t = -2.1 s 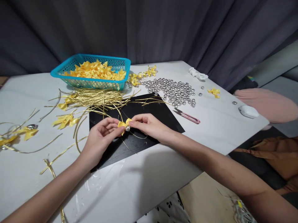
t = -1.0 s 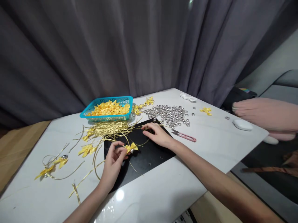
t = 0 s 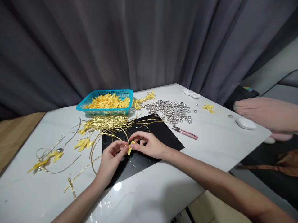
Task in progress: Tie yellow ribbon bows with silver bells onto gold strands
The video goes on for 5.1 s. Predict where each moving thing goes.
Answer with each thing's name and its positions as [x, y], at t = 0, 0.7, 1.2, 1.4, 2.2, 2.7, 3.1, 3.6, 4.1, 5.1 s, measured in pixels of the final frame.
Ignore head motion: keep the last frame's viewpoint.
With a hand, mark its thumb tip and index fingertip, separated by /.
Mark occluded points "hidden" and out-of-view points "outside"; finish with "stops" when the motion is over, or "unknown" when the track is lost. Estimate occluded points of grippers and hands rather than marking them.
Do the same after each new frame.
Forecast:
thin gold strand: hidden hidden hidden hidden hidden [126, 124] [123, 133] [121, 133] [117, 140] [124, 139]
left hand: [131, 146]/[128, 145] [132, 146]/[127, 146] [133, 147]/[127, 146] [133, 148]/[130, 147] [121, 143]/[120, 144] [121, 142]/[123, 143] [122, 139]/[125, 137] [115, 136]/[121, 134] [111, 130]/[117, 128] [118, 139]/[118, 131]
right hand: [130, 147]/[130, 143] [134, 146]/[136, 148] [136, 146]/[138, 147] [137, 144]/[139, 148] [117, 122]/[116, 123] [111, 110]/[110, 110] [116, 130]/[116, 129] [112, 123]/[109, 124] [121, 140]/[122, 142] [127, 134]/[124, 136]

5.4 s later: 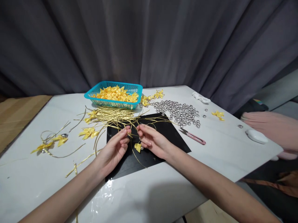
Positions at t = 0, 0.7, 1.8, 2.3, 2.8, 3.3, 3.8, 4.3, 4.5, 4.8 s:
thin gold strand: [133, 133] [122, 127] [105, 107] [123, 132] [124, 130] [132, 133] [131, 134] [130, 135] [130, 136] [130, 139]
left hand: [125, 132]/[127, 126] [113, 122]/[112, 128] unknown
right hand: [139, 127]/[138, 130] [129, 123]/[129, 123] [122, 106]/[120, 109] [126, 137]/[125, 138] [136, 129]/[132, 131] [138, 121]/[137, 129] [136, 126]/[135, 132] [133, 132]/[135, 136] [131, 134]/[136, 138] [130, 139]/[135, 140]

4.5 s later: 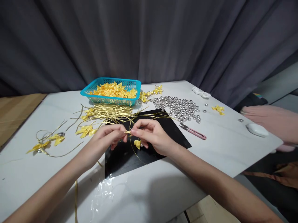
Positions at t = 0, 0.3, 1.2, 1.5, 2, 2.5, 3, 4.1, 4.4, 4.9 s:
right hand: [130, 131]/[135, 135] [128, 135]/[134, 137] [126, 136]/[134, 138] [127, 135]/[135, 139] [129, 132]/[134, 136] [129, 133]/[136, 136] [130, 134]/[135, 137] [131, 131]/[134, 131] [131, 130]/[133, 131] [128, 133]/[132, 134]

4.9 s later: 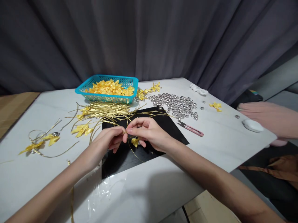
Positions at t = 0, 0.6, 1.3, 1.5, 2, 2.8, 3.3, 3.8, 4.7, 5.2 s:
yellow ribbon bow with silver bell: [136, 142] [136, 142] [136, 142] [136, 142] [136, 142] [136, 142] [136, 142] [138, 139] [133, 135] [132, 136]
thin gold strand: [125, 131] [125, 132] [127, 132] [127, 132] [127, 131] [127, 132] [151, 126] [148, 141] [140, 140] [137, 139]
left hand: [123, 129]/[123, 143] [124, 134]/[125, 143] [128, 131]/[124, 144] [128, 132]/[124, 144] [129, 128]/[127, 133] [131, 128]/[127, 133] [133, 136]/[132, 130] [134, 141]/[135, 137] [133, 133]/[132, 134] [133, 133]/[133, 135]
right hand: [124, 132]/[128, 132] [123, 133]/[128, 132] [127, 129]/[129, 132] [124, 133]/[129, 134] [127, 129]/[130, 132] [127, 131]/[129, 130] [147, 118]/[148, 121] [143, 137]/[146, 139] [135, 131]/[137, 133] [135, 132]/[135, 134]

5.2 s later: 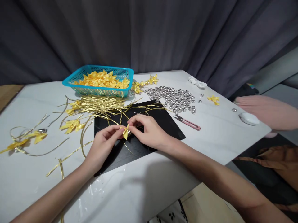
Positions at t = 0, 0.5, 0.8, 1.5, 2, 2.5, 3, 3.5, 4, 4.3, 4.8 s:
yellow ribbon bow with silver bell: [126, 132] [126, 132] [126, 133] [127, 132] [125, 131] [122, 127] [118, 125] [128, 134] [124, 131] [131, 134] [118, 127]
thin gold strand: [131, 134] [131, 135] [131, 136] [131, 139] [131, 136] [126, 135] [134, 118] [128, 124] [132, 117] [131, 117] [131, 129]
left hand: [127, 129]/[127, 130] [127, 128]/[127, 129] [127, 129]/[126, 129] [129, 132]/[126, 130] [131, 133]/[128, 134] [124, 129]/[121, 130] [118, 125]/[116, 127] [130, 136]/[128, 138] [123, 135]/[125, 134] [125, 143]/[132, 139] [121, 127]/[118, 130]
right hand: [129, 127]/[130, 129] [130, 127]/[130, 130] [129, 127]/[129, 130] [127, 131]/[127, 130] [128, 131]/[128, 132] [129, 132]/[122, 125] [145, 114]/[143, 118] [130, 115]/[130, 121] [141, 109]/[139, 112] [136, 107]/[134, 110] [145, 132]/[149, 142]

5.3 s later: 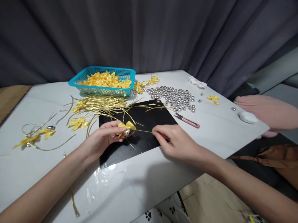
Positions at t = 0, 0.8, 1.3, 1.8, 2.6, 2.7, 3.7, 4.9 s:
yellow ribbon bow with silver bell: [127, 128] [115, 113] [117, 116] [121, 118] [123, 124] [119, 116] [122, 118] [126, 121]
thin gold strand: [143, 131] [143, 132] [139, 141] [134, 135] [153, 119] [146, 130] [128, 130] [135, 133]
left hand: [129, 129]/[124, 131] [114, 115]/[113, 115] [116, 119]/[116, 118] [123, 119]/[119, 122] [123, 124]/[119, 125] [118, 118]/[117, 118] [122, 119]/[116, 126] [128, 123]/[124, 130]
right hand: [156, 135]/[155, 142] [165, 151]/[167, 156] [165, 172]/[148, 171] [148, 142]/[142, 146] [175, 89]/[173, 96] [160, 105]/[159, 111] [131, 134]/[129, 135] [141, 130]/[138, 130]

